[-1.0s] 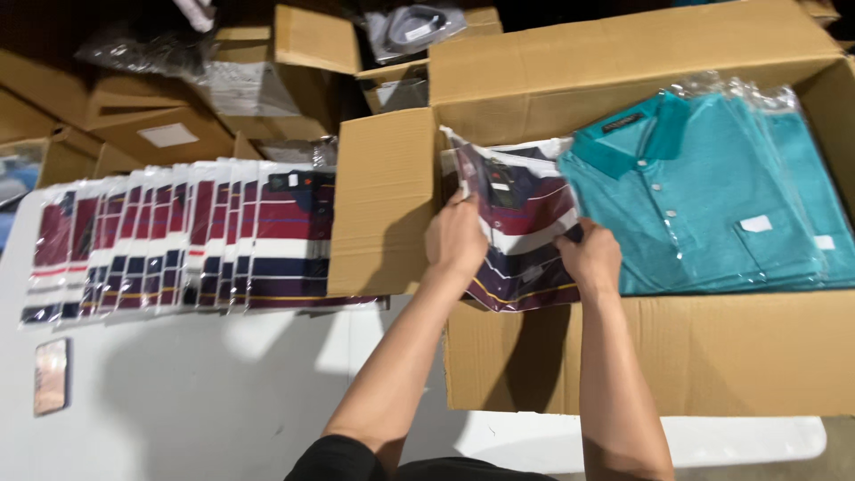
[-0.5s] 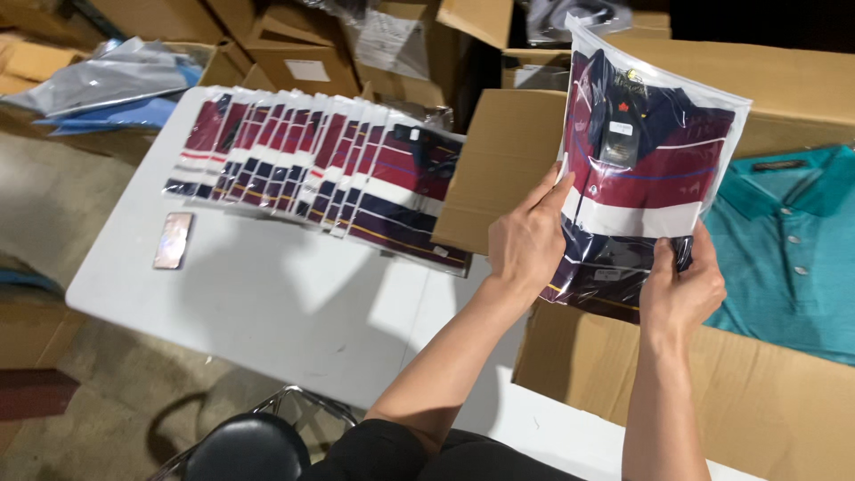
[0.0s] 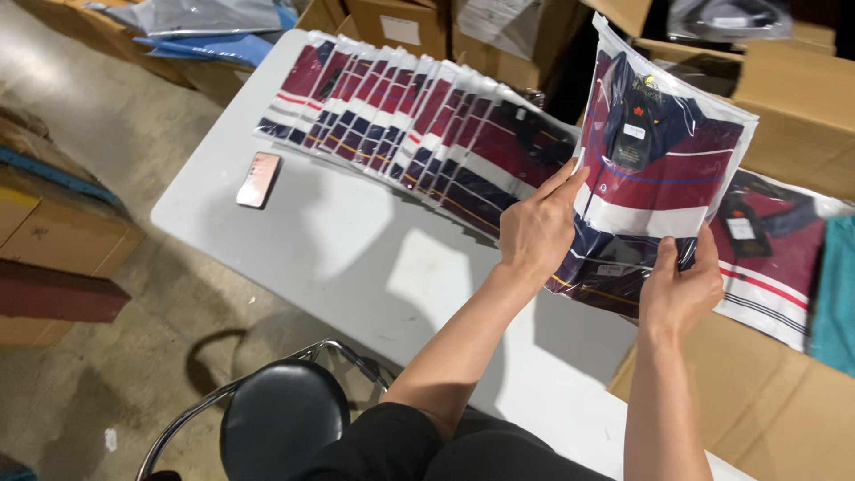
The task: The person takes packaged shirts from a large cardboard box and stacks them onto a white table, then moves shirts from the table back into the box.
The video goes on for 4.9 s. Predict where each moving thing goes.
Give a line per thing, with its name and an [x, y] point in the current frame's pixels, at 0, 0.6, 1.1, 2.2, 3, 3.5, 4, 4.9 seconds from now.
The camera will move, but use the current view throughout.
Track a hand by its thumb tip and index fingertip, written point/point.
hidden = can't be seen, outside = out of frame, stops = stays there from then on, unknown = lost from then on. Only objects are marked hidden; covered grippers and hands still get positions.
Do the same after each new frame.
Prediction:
bagged burgundy, white and navy striped polo shirt: [648, 184] [511, 160] [520, 175] [541, 177] stops
bagged teal polo shirt: [838, 297] [838, 297] [838, 297] [838, 297] [838, 297] [838, 297] [838, 297] outside
left hand: [560, 200]/[583, 171] [447, 169]/[460, 146] [470, 172]/[480, 155] [477, 235]/[495, 189] [499, 215]/[520, 177] [692, 270]/[720, 254] [769, 332]/[779, 319] outside/[781, 250]
right hand: [672, 243]/[693, 219] [539, 200]/[559, 194] [555, 209]/[569, 203] [503, 211]/[533, 200] [516, 214]/[522, 194] [761, 290]/[791, 284] outside outside

